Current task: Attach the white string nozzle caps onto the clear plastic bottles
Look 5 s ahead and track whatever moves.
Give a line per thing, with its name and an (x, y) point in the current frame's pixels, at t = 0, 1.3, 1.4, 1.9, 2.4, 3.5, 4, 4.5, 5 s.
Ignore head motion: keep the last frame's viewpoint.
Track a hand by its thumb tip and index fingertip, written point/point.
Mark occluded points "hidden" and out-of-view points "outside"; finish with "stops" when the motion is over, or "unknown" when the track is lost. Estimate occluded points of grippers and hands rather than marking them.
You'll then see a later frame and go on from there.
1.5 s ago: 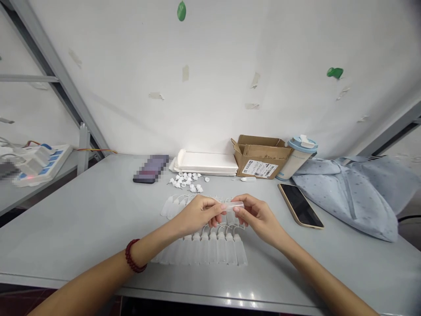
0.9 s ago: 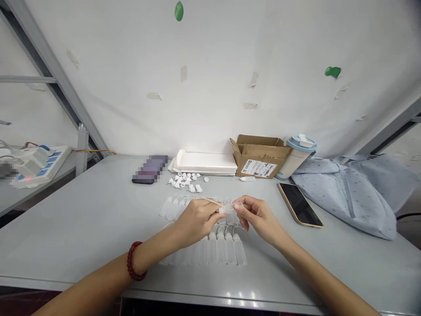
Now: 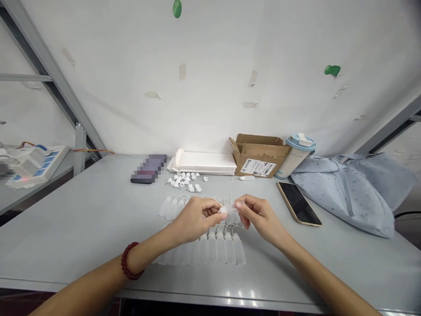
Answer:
clear plastic bottle: (232, 209) (232, 208) (231, 208) (234, 209) (233, 207) (250, 184) (251, 181) (252, 183) (254, 184)
white nozzle cap: (224, 210) (224, 210) (223, 209) (225, 209) (223, 208) (243, 181) (244, 179) (246, 183) (247, 182)
left hand: (226, 214)/(222, 222) (228, 208)/(224, 225) (228, 211)/(220, 226) (227, 212)/(221, 222) (227, 212)/(217, 233) (191, 187)/(199, 189) (188, 185)/(196, 187) (188, 188)/(195, 189) (195, 184)/(196, 184)
right hand: (235, 203)/(235, 213) (236, 206)/(232, 211) (236, 205)/(233, 212) (237, 202)/(236, 212) (237, 206)/(232, 208) (251, 181)/(249, 189) (250, 183)/(253, 178) (250, 185)/(251, 182) (235, 210)/(240, 213)

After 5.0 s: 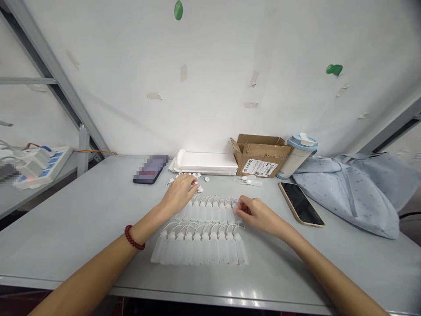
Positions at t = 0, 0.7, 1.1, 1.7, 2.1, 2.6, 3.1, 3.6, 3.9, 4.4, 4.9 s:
clear plastic bottle: (236, 211) (240, 200) (231, 210) (235, 213) (235, 213) (236, 214) (232, 206) (231, 205) (230, 204) (232, 207) (233, 209)
white nozzle cap: (194, 186) (210, 193) (220, 200) (224, 206) (225, 207) (224, 207) (221, 205) (221, 205) (221, 203) (223, 206) (223, 208)
left hand: (197, 184)/(197, 184) (211, 194)/(211, 193) (222, 203)/(222, 199) (225, 207)/(226, 206) (226, 205)/(224, 213) (225, 210)/(228, 212) (223, 201)/(221, 209) (224, 204)/(220, 215) (222, 208)/(222, 210) (225, 201)/(220, 218) (227, 205)/(216, 221)
right hand: (237, 210)/(241, 214) (238, 202)/(243, 206) (232, 211)/(229, 217) (234, 203)/(231, 204) (233, 203)/(230, 206) (233, 203)/(231, 207) (233, 206)/(231, 203) (234, 204)/(230, 208) (234, 201)/(239, 218) (233, 209)/(229, 212) (235, 214)/(228, 206)

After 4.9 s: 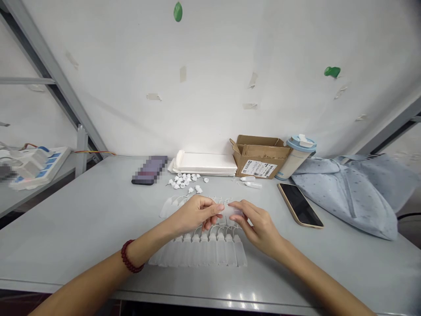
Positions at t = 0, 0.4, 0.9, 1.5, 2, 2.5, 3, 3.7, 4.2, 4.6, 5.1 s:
clear plastic bottle: (232, 211) (232, 212) (232, 210) (231, 211) (233, 209) (235, 210) (231, 213) (253, 184) (254, 188) stops
white nozzle cap: (222, 209) (223, 212) (222, 209) (222, 212) (223, 210) (224, 210) (223, 214) (245, 180) (247, 187) stops
left hand: (226, 206)/(215, 222) (225, 215)/(220, 221) (226, 204)/(219, 222) (226, 216)/(213, 225) (226, 215)/(215, 225) (227, 212)/(215, 230) (225, 218)/(209, 226) (192, 191)/(193, 196) (188, 192)/(193, 196) (189, 192)/(193, 197) (191, 193)/(196, 197)
right hand: (233, 215)/(227, 207) (235, 209)/(230, 217) (232, 213)/(227, 208) (235, 207)/(231, 217) (236, 208)/(230, 212) (236, 210)/(229, 212) (234, 206)/(241, 222) (255, 183)/(252, 183) (255, 190)/(252, 187) (256, 189)/(254, 186) (235, 209)/(240, 217)

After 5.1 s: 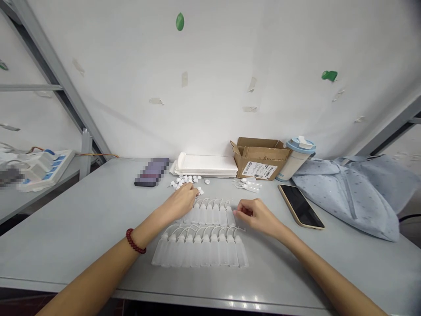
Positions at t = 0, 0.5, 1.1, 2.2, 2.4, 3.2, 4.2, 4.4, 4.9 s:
clear plastic bottle: (230, 216) (233, 213) (235, 205) (229, 212) (229, 211) (231, 209) (235, 209) stops
white nozzle cap: hidden (196, 190) (204, 193) (220, 205) (220, 206) (221, 203) (226, 205) (224, 204) (225, 211)
left hand: (193, 194)/(197, 199) (192, 193)/(198, 197) (205, 196)/(207, 195) (222, 204)/(223, 204) (223, 206)/(223, 204) (224, 205)/(225, 210) (225, 204)/(225, 209) (224, 199)/(221, 217) (226, 215)/(222, 222)
right hand: (236, 210)/(241, 218) (233, 212)/(240, 222) (235, 207)/(242, 212) (233, 217)/(231, 215) (232, 213)/(231, 218) (234, 206)/(233, 217) (238, 200)/(243, 219) (238, 203)/(235, 212) (241, 203)/(233, 215)

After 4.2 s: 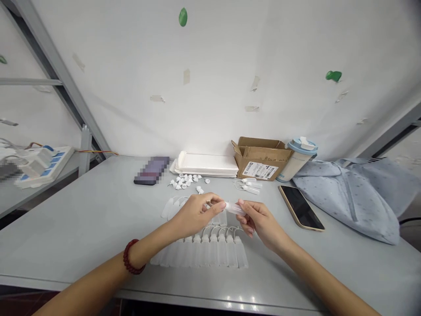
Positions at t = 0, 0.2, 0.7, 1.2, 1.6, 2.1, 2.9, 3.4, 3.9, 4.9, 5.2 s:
clear plastic bottle: (236, 209) (234, 208) (235, 211) (234, 211) (236, 211) (235, 212) (250, 192) (251, 193) (255, 196) stops
white nozzle cap: (226, 205) (225, 205) (226, 211) (224, 211) (227, 211) (226, 213) (240, 191) (243, 192) (246, 194) stops
clear plastic bottle: (223, 215) (223, 215) (223, 215) (223, 215) (223, 215) (223, 215) (223, 215) (223, 215) (223, 215) (233, 205) (229, 211)
white nozzle cap: hidden hidden hidden hidden hidden hidden hidden hidden (200, 192) (204, 189) (218, 201)
left hand: (225, 204)/(225, 209) (225, 199)/(221, 217) (227, 215)/(223, 222) (226, 206)/(223, 226) (227, 209)/(219, 226) (227, 218)/(219, 224) (194, 187)/(201, 188) (196, 194)/(205, 197) (200, 195)/(201, 204) (206, 191)/(207, 191) (220, 203)/(221, 200)
right hand: (239, 200)/(243, 219) (238, 203)/(235, 213) (242, 204)/(233, 215) (241, 211)/(234, 206) (242, 213)/(234, 207) (241, 207)/(234, 215) (249, 192)/(247, 189) (254, 193)/(247, 193) (235, 207)/(230, 207) (231, 210)/(227, 207) (231, 218)/(225, 216)

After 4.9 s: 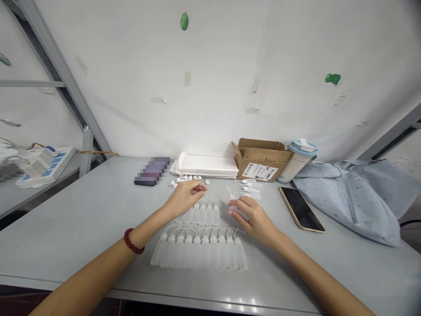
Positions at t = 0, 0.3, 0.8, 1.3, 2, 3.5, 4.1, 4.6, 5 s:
clear plastic bottle: (233, 206) (229, 213) (227, 219) (233, 218) (234, 220) stops
white nozzle cap: (205, 190) (218, 202) (221, 209) (224, 210) (225, 212) (228, 215) (226, 214) (228, 217) (228, 220)
left hand: (206, 192)/(207, 192) (220, 204)/(222, 201) (223, 207)/(223, 211) (226, 213)/(226, 214) (227, 216)/(228, 212) (229, 212)/(226, 224) (230, 218)/(229, 222) (229, 220)/(221, 231) (232, 218)/(224, 236)
right hand: (231, 211)/(227, 208) (231, 219)/(225, 217) (233, 228)/(225, 230) (237, 221)/(235, 229) (237, 216)/(240, 223) (237, 215)/(239, 222) (237, 211)/(240, 219) (237, 212)/(238, 217) (236, 212)/(236, 217)

